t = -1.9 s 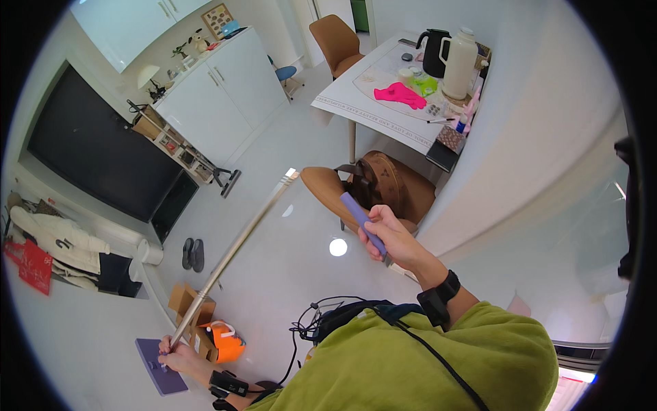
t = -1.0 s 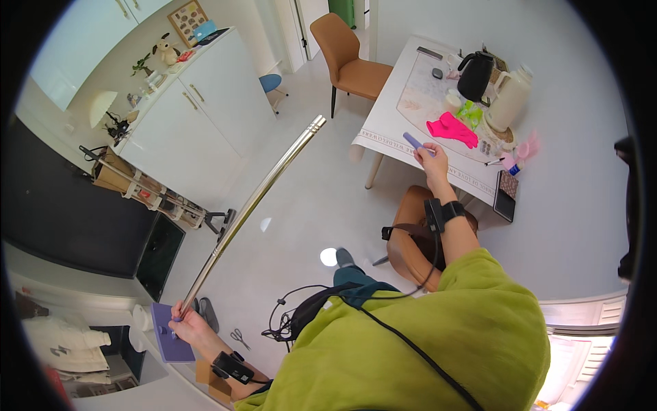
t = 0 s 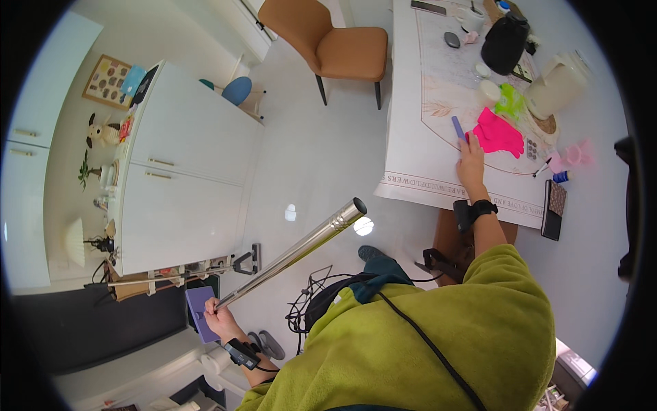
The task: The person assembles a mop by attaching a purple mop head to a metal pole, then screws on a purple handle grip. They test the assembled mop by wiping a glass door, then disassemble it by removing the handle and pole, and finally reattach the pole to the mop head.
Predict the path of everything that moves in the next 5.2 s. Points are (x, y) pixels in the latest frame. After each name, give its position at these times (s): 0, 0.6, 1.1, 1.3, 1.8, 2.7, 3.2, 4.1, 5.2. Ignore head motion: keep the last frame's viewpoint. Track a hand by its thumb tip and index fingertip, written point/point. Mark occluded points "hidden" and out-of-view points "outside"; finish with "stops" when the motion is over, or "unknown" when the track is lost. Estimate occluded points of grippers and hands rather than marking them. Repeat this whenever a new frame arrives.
purple flat mop head: (202, 313) (175, 311) (168, 354) (173, 358) (194, 349) (195, 367) (196, 374) (192, 374) (187, 376)
purple handle grip: (459, 129) (456, 147) stops
steel pole segment: (234, 296) (213, 266) (186, 313) (191, 314) (193, 314) (211, 305) (217, 307) stops
steel pole segment: (308, 245) (307, 165) (235, 218) (243, 207) (183, 230) (177, 246) (194, 266) (189, 271) (201, 273)
left hand: (203, 306)/(207, 313) (170, 298)/(182, 295) (156, 334)/(172, 344) (162, 339)/(177, 349) (187, 330)/(198, 343) (186, 352)/(199, 360) (186, 359)/(200, 367) (182, 360)/(195, 367) (179, 362)/(194, 369)
right hand: (464, 157)/(461, 140) (263, 164)/(264, 213) (209, 189)/(228, 244) (221, 177)/(234, 234) (166, 199)/(194, 246) (170, 263)/(162, 228) (167, 264)/(159, 225) (170, 268)/(155, 234) (183, 269)/(165, 237)

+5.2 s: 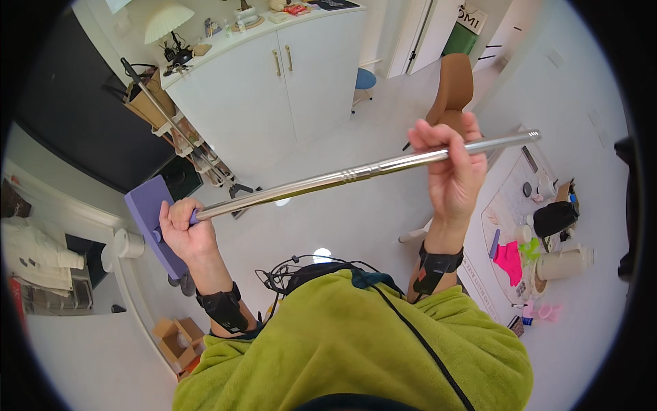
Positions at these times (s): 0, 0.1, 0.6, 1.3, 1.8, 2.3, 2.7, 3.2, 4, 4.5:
purple flat mop head: (155, 226) (158, 225) (159, 225) (148, 234) (148, 216) (198, 209) (174, 211) (160, 223) stops
steel pole segment: (277, 193) (278, 195) (280, 191) (246, 189) (293, 210) (360, 214) (340, 164) (305, 147) (316, 182) (303, 205)
steel pole segment: (452, 153) (456, 158) (464, 157) (484, 162) (463, 138) (315, 164) (301, 186) (295, 186) (278, 203) (262, 202)
left hand: (163, 204)/(173, 225) (165, 203)/(175, 224) (167, 200)/(176, 223) (151, 213)/(160, 233) (154, 201)/(167, 224) (206, 185)/(221, 210) (179, 185)/(202, 209) (161, 195)/(180, 218) (157, 195)/(180, 220) (160, 193)/(187, 220)
right hand: (456, 139)/(459, 115) (467, 145)/(476, 114) (477, 141)/(474, 110) (500, 152)/(512, 140) (490, 133)/(463, 118) (306, 157)/(295, 155) (279, 198)/(271, 173) (346, 205)/(342, 175) (421, 123)/(405, 106) (354, 214)/(375, 201)

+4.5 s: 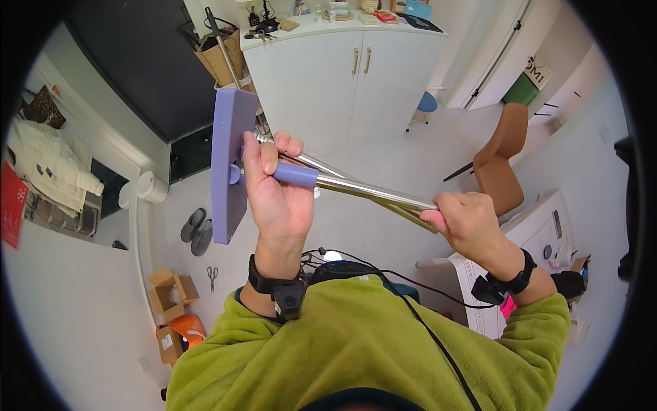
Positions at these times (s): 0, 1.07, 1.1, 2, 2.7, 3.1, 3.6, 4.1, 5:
purple flat mop head: (232, 166) (199, 170) (201, 168) (207, 163) (186, 170) (191, 172) (196, 169) (213, 158) (239, 164)
steel pole segment: (385, 195) (343, 222) (340, 226) (341, 217) (416, 178) (452, 177) (498, 212) (413, 194) (357, 172)
steel pole segment: (347, 181) (313, 182) (312, 183) (309, 174) (303, 180) (329, 190) (339, 212) (344, 226) (363, 238)
left hand: (244, 138)/(264, 174) (221, 160)/(233, 198) (220, 160)/(232, 198) (228, 151)/(236, 188) (206, 156)/(217, 189) (212, 155)/(224, 192) (210, 146)/(215, 180) (232, 143)/(240, 174) (249, 149)/(270, 152)
right hand: (420, 218)/(437, 213) (386, 249)/(385, 240) (386, 249)/(383, 244) (384, 241)/(386, 243) (419, 219)/(421, 205) (407, 233)/(401, 230) (429, 245)/(425, 237) (405, 248)/(391, 246) (384, 199)/(367, 214)

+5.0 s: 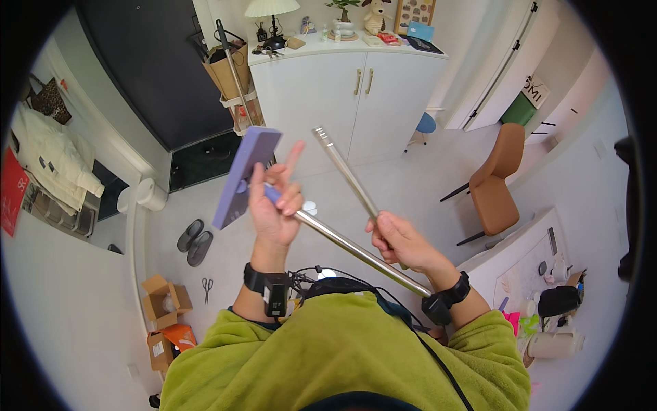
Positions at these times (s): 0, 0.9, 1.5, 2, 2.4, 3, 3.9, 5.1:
purple flat mop head: (245, 177) (218, 171) (211, 177) (214, 181) (214, 180) (210, 180) (225, 164) (140, 191)
steel pole segment: (357, 190) (275, 163) (245, 156) (250, 163) (250, 161) (249, 172) (300, 170) (402, 237)
steel pole segment: (361, 253) (342, 221) (336, 223) (339, 225) (338, 224) (326, 241) (335, 245) (251, 209)
left hand: (255, 163)/(276, 167) (231, 151)/(248, 180) (226, 155)/(242, 186) (233, 158)/(245, 188) (233, 159)/(244, 188) (234, 165)/(245, 188) (238, 151)/(238, 166) (150, 174)/(153, 190)
right hand: (382, 216)/(365, 231) (397, 243)/(403, 247) (382, 241)/(385, 238) (379, 242)/(373, 266) (376, 241)/(368, 256) (368, 252)/(359, 271) (343, 193)/(343, 173) (454, 255)/(457, 235)

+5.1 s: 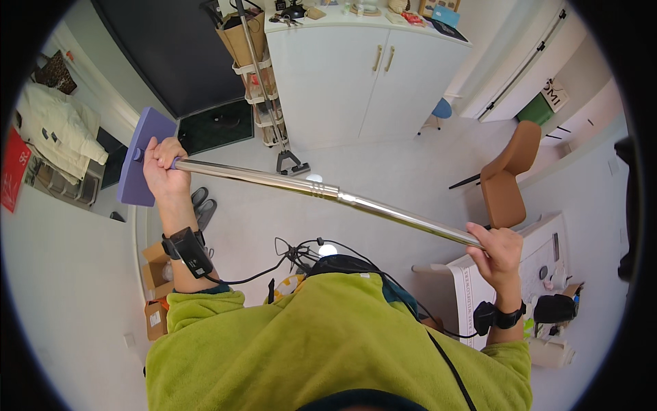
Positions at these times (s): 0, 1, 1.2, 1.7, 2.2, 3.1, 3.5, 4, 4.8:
purple flat mop head: (142, 156) (134, 153) (135, 158) (133, 148) (128, 144) (75, 178) (52, 237) (55, 283) (74, 336)
steel pole segment: (416, 221) (393, 223) (395, 190) (383, 222) (364, 189) (291, 181) (220, 174) (190, 177) (167, 205)
steel pole segment: (259, 178) (253, 184) (256, 168) (258, 186) (244, 164) (181, 178) (136, 207) (129, 232) (127, 264)
left hand: (154, 139)/(156, 155) (147, 136)/(151, 158) (148, 138)/(152, 157) (149, 131)/(153, 154) (143, 144)/(166, 146) (88, 180)/(109, 179) (63, 235)/(79, 229) (68, 280)/(83, 268) (87, 330)/(97, 311)
right hand: (467, 246)/(473, 226) (438, 255)/(435, 242) (444, 203)/(450, 186) (408, 243)/(428, 243) (405, 206)/(412, 190) (344, 190)/(345, 170) (261, 166)/(258, 149) (211, 149)/(203, 147) (171, 177)/(178, 183)

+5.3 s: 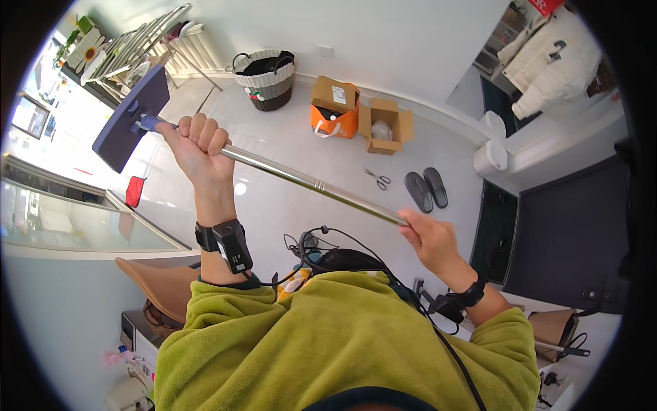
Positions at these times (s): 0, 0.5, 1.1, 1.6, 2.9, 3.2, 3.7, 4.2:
purple flat mop head: (131, 118) (98, 153) (101, 170) (99, 264) outside outside outside outside
purple handle grip: hidden hidden hidden (191, 408) (191, 408) (191, 408) (196, 404) outside
steel pole segment: (368, 207) (259, 159) (216, 101) (161, 92) outside outside outside (293, 409)
steel pole segment: (268, 166) (180, 152) (153, 134) (122, 167) outside outside outside outside
left hand: (157, 125)/(185, 137) (115, 151)/(132, 150) (116, 156)/(124, 147) (99, 237)/(112, 219) outside outside outside outside
right hand: (397, 238)/(395, 222) (292, 166)/(292, 154) (243, 91)/(236, 86) (167, 59)/(165, 56) outside/(206, 405) outside (196, 399)/(193, 400) outside

